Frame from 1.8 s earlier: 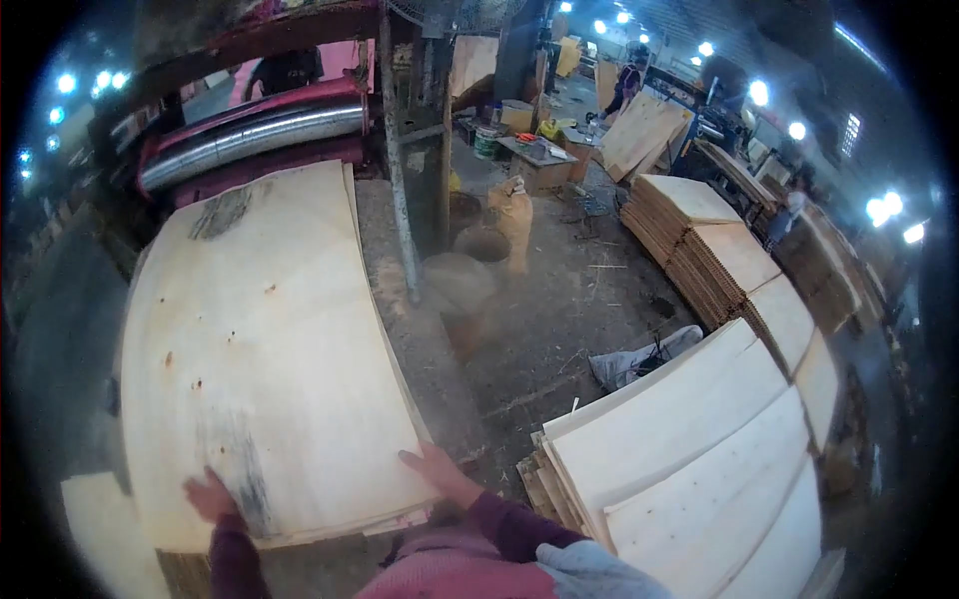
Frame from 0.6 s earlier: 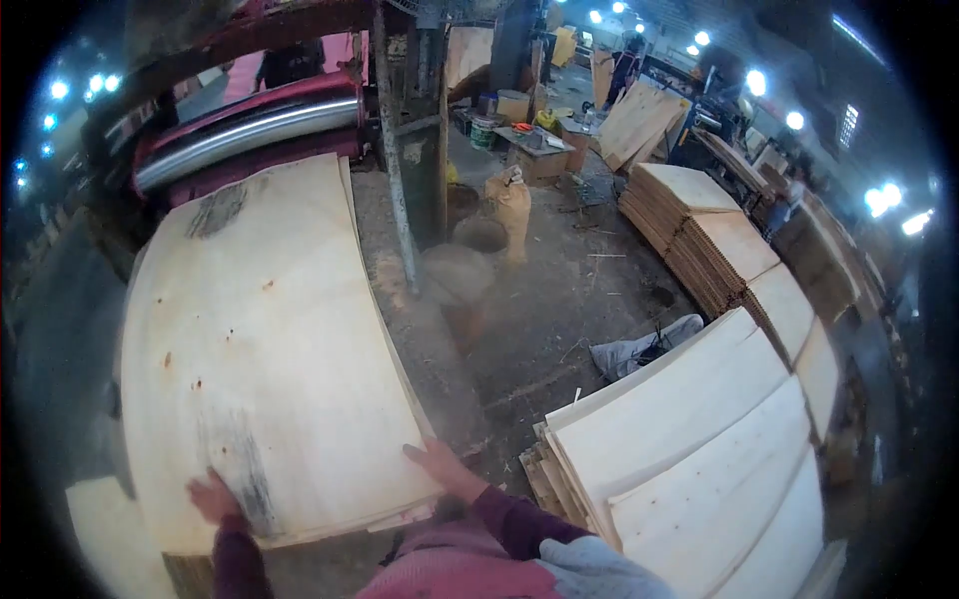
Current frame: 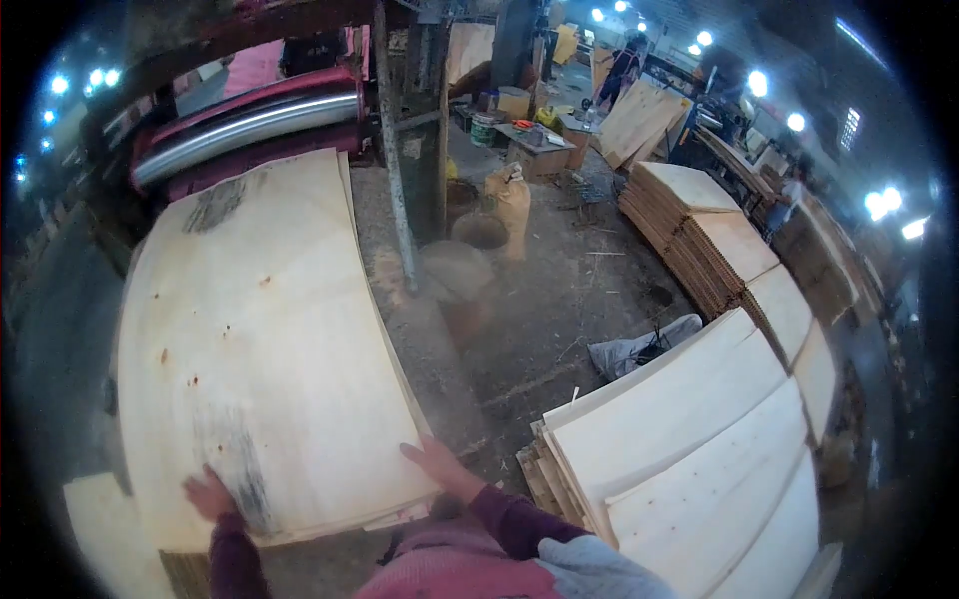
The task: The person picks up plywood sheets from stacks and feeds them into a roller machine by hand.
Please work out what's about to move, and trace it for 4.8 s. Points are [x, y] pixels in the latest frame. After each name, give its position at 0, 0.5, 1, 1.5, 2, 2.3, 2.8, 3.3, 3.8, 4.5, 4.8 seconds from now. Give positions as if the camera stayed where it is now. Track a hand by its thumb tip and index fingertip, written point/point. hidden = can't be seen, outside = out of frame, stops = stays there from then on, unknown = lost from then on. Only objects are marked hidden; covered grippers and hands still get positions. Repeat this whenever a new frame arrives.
pale plywood sheet with dark stains: [259, 335] [259, 335] [259, 335] [248, 332] [134, 350] [126, 337] [149, 268] [99, 246] [99, 246] [99, 246] hidden
pale plywood sheet with dark stains: hidden hidden hidden hidden hidden hidden [273, 473] [273, 473] [182, 360] [146, 341] [171, 304]
left hand: [206, 469]/[187, 479] [206, 468]/[188, 480] [204, 470]/[191, 480] [216, 492]/[199, 485] [205, 532]/[231, 522] [196, 523]/[205, 507] [190, 399]/[199, 390] [212, 372]/[216, 375] [240, 551]/[279, 553] [200, 519]/[210, 504] [190, 456]/[201, 448]
right hand: [401, 447]/[399, 439] [401, 447]/[401, 442] [403, 443]/[399, 441] [401, 449]/[402, 442] [377, 412]/[367, 389] [406, 439]/[396, 420] [369, 435]/[377, 406] [405, 475]/[423, 450] [339, 413]/[328, 400] [387, 426]/[376, 407] [411, 407]/[413, 390]

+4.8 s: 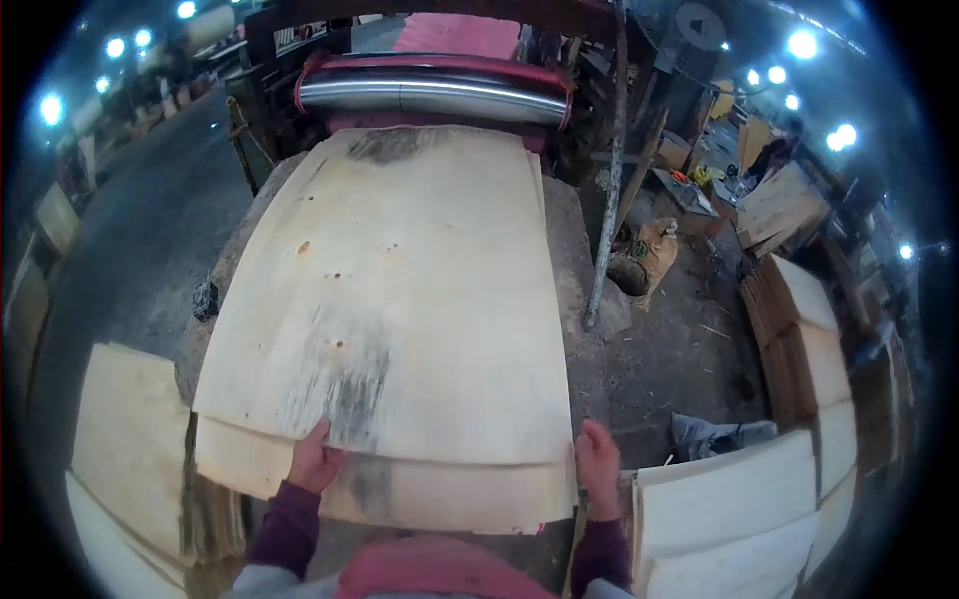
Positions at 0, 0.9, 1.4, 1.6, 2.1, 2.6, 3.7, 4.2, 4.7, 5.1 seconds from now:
pale plywood sheet with dark stains: [402, 277] [485, 185] [485, 185] [485, 185] hidden hidden hidden hidden hidden hidden
pale plywood sheet with gray stains: [397, 491] [416, 355] [432, 343] [433, 338] [443, 328] [419, 245] [438, 144] [438, 144] hidden hidden
pale plywood sheet with gray stains: hidden hidden hidden hidden hidden [408, 452] [401, 337] [414, 323] [404, 249] [406, 206]
left hand: [322, 420]/[338, 415] [366, 446]/[385, 446] [335, 502]/[368, 497] [358, 492]/[380, 494] [309, 500]/[342, 494] [337, 339]/[351, 341] [291, 474]/[316, 461] [310, 482]/[328, 472] [331, 368]/[344, 361] [358, 312]/[369, 317]
right hand: [582, 440]/[587, 426] [571, 461]/[571, 453] [576, 448]/[568, 438] [565, 462]/[576, 447] [579, 483]/[565, 476] [541, 479]/[559, 459] [574, 455]/[561, 442] [581, 456]/[568, 444] [544, 466]/[555, 447] [554, 468]/[567, 448]

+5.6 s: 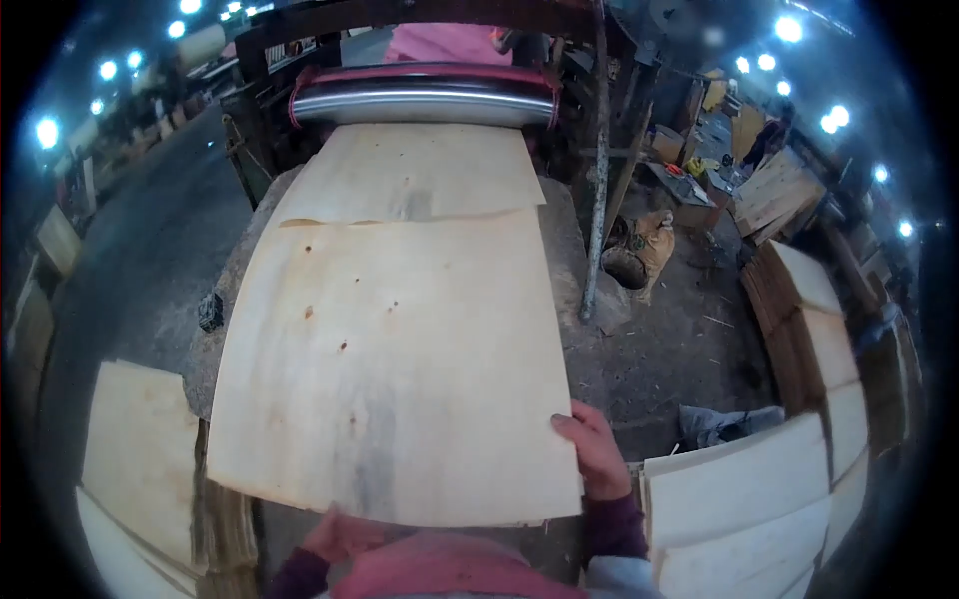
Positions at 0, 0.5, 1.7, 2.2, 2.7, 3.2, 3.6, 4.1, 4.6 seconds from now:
pale plywood sheet with gray stains: [405, 344] [402, 329] [414, 221] [471, 187] [471, 187] hidden hidden hidden hidden
pale plywood sheet with small knots: hidden hidden [404, 412] [409, 343] [424, 335] [439, 321] [400, 248] [408, 181] [408, 181]
pale plywood sheet with small knots: hidden hidden hidden hidden hidden hidden [405, 458] [397, 380] [397, 342]
left hand: [329, 498]/[369, 517] [325, 491]/[335, 482] [367, 321]/[381, 328] [332, 484]/[347, 488] [333, 502]/[341, 517] [339, 526]/[343, 528] [346, 386]/[358, 394] [381, 399]/[395, 402] [284, 495]/[315, 477]
right hand: [559, 425]/[542, 410] [564, 446]/[552, 434] [545, 468]/[560, 450] [548, 460]/[557, 454] [563, 453]/[568, 445] [571, 453]/[558, 447] [540, 458]/[549, 444] [561, 459]/[564, 456] [565, 434]/[550, 419]

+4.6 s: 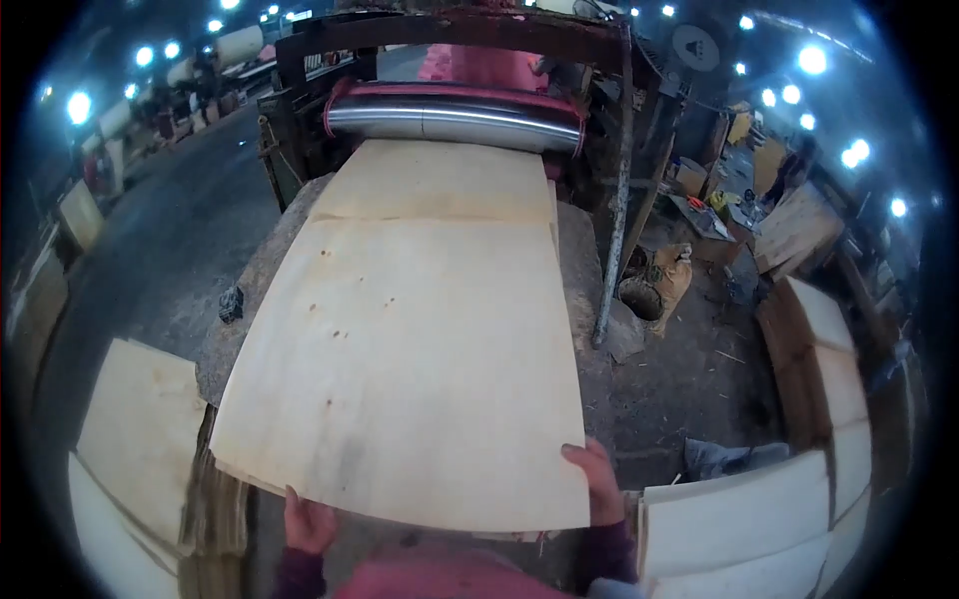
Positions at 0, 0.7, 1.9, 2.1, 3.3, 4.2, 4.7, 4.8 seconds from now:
pale plywood sheet with small knots: [412, 344] [411, 313] [476, 229] [476, 229] hidden hidden hidden hidden
tan plywood sheet with large knots: hidden hidden [438, 380] [459, 347] [395, 254] [496, 197] stops
tan plywood sheet with large knots: hidden hidden hidden hidden [402, 472] [430, 357] [433, 336] [444, 335]
left hand: [284, 481]/[317, 469] [317, 461]/[335, 454] [344, 461]/[367, 466] [324, 498]/[357, 501] [340, 373]/[350, 371] [333, 511]/[364, 529] [304, 482]/[314, 467] [309, 501]/[319, 486]
right hand: [566, 447]/[552, 432] [566, 447]/[558, 438] [566, 456]/[562, 447] [587, 422]/[571, 407] [542, 468]/[551, 451] [551, 433]/[536, 419] [564, 458]/[554, 445] [578, 469]/[567, 453]

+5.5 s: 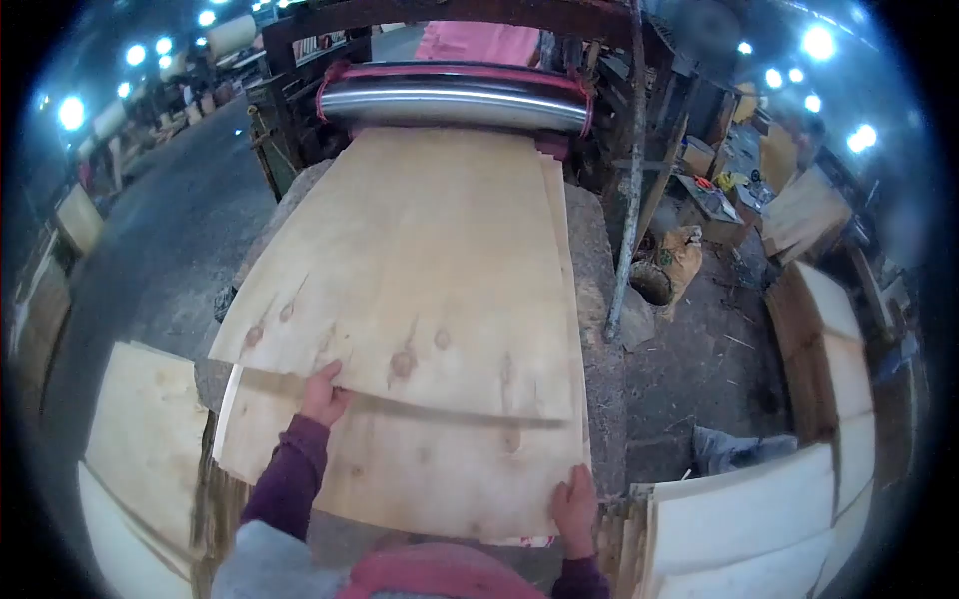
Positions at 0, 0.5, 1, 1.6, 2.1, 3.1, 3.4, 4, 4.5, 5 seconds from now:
tan plywood sheet with large knots: [427, 262] [441, 163] [441, 163] [441, 163] hidden hidden hidden hidden hidden hidden
tan plywood sheet with small knots: [420, 472] [412, 394] [424, 361] [411, 331] [430, 267] [459, 177] [459, 177] hidden hidden hidden
tan plywood sheet with small knots: hidden hidden hidden hidden [417, 471] [432, 372] [430, 348] [432, 300] [437, 248] [444, 202]
left hand: [335, 361]/[346, 356] [376, 406]/[390, 409] [299, 487]/[329, 474] [335, 480]/[347, 470] [342, 371]/[351, 371] [319, 501]/[355, 499] [338, 495]/[349, 489] [314, 433]/[324, 430] [346, 328]/[354, 335] [345, 490]/[370, 499]
right hand: [563, 486]/[580, 468] [586, 478]/[594, 466] [599, 467]/[584, 450] [603, 446]/[587, 440] [558, 480]/[568, 464] [617, 438]/[600, 423] [595, 459]/[584, 447] [594, 442]/[579, 436] [561, 487]/[574, 470] [570, 459]/[561, 446]

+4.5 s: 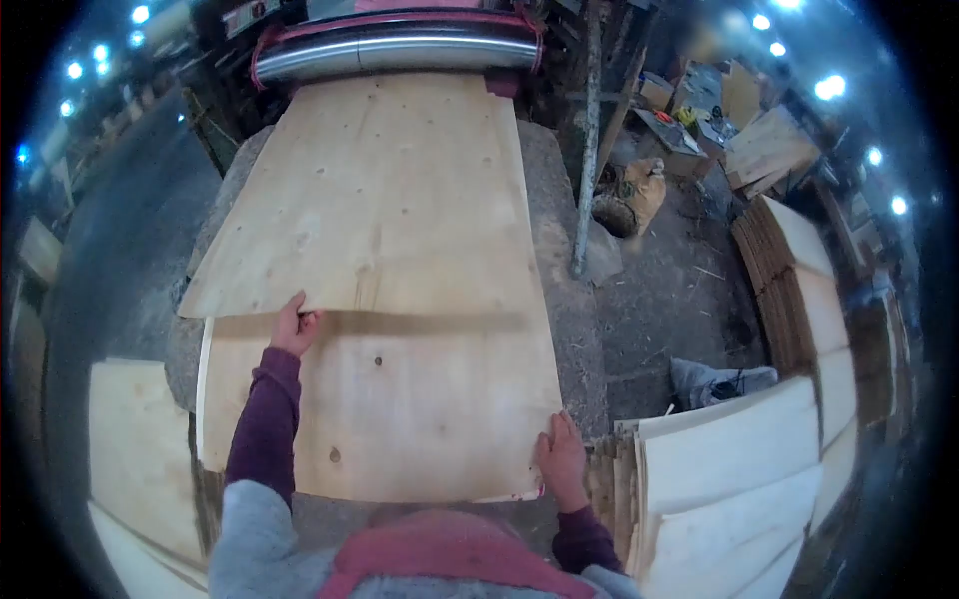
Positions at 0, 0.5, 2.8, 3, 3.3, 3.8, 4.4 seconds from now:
tan plywood sheet with small knots: [382, 198] [383, 148] hidden hidden hidden hidden hidden
left hand: [300, 297]/[309, 303] [327, 470]/[353, 475] unknown
right hand: [544, 436]/[556, 417] [549, 409]/[539, 396] unknown

